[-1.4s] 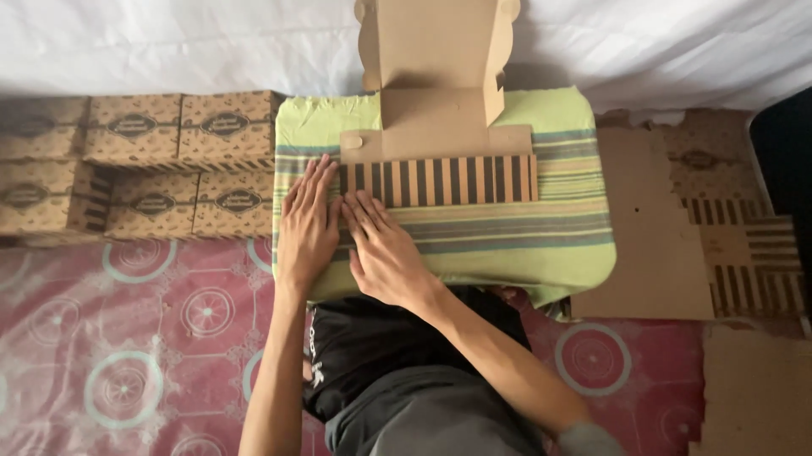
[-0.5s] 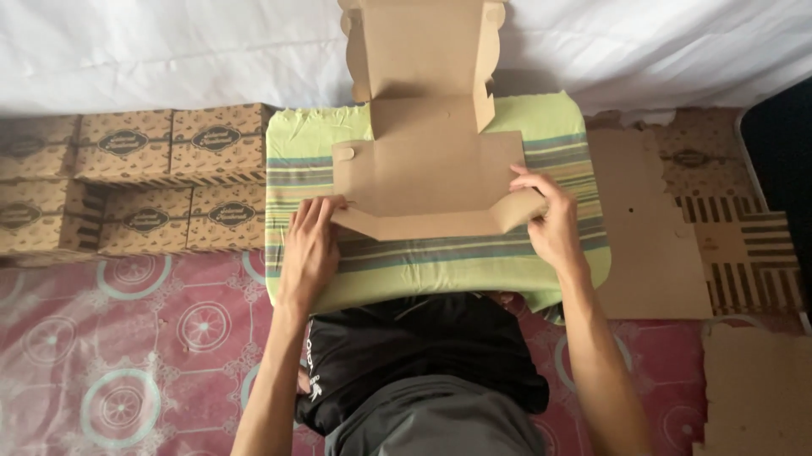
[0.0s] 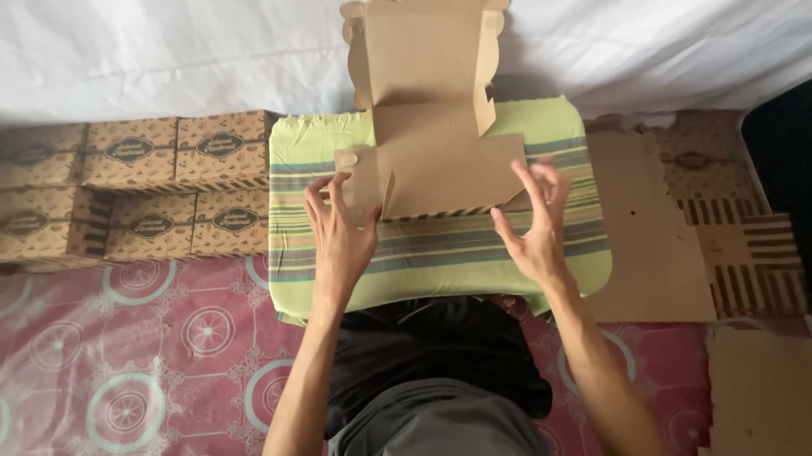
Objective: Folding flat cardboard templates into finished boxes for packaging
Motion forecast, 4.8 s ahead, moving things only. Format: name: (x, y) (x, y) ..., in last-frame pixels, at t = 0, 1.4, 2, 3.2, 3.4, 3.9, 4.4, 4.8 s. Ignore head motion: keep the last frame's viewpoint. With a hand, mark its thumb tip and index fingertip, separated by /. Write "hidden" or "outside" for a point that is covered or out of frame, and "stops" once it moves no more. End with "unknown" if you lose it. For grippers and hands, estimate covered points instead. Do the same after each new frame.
left hand: (383, 210)/(350, 175) (372, 193)/(356, 178) (377, 193)/(357, 185) (378, 197)/(364, 179) (378, 196)/(363, 175) (381, 194)/(362, 179) (385, 195)/(365, 181) (386, 197)/(365, 179)
right hand: (489, 206)/(510, 165) (388, 213)/(380, 191) (391, 211)/(381, 200) stops

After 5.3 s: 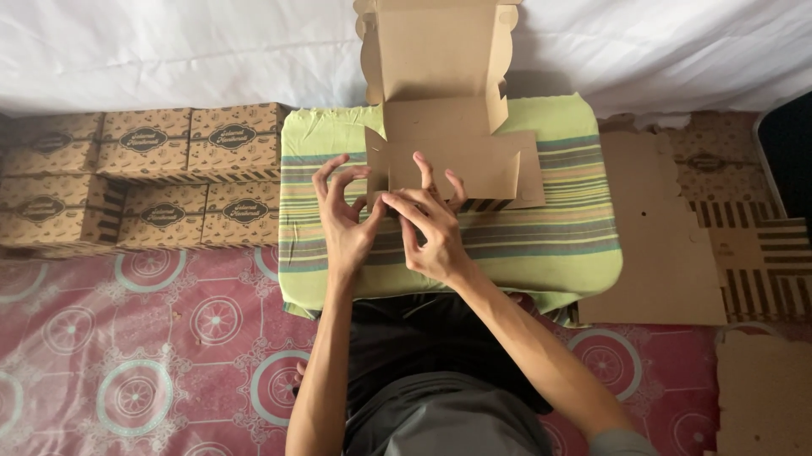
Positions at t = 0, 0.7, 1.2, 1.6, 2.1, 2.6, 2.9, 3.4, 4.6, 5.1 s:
left hand: (389, 194)/(371, 171) (389, 194)/(387, 185) (385, 191)/(387, 183) (384, 189)/(364, 164) (387, 189)/(365, 164) (385, 188)/(356, 156) (389, 189)/(362, 160) stops
right hand: (401, 207)/(381, 196) (411, 214)/(385, 198) (411, 215)/(387, 196) (411, 218)/(383, 197) (412, 219)/(383, 196) (408, 220)/(383, 195) (407, 222)/(384, 195) (409, 223)/(384, 196) (409, 223)/(384, 194) (407, 179)/(392, 175)

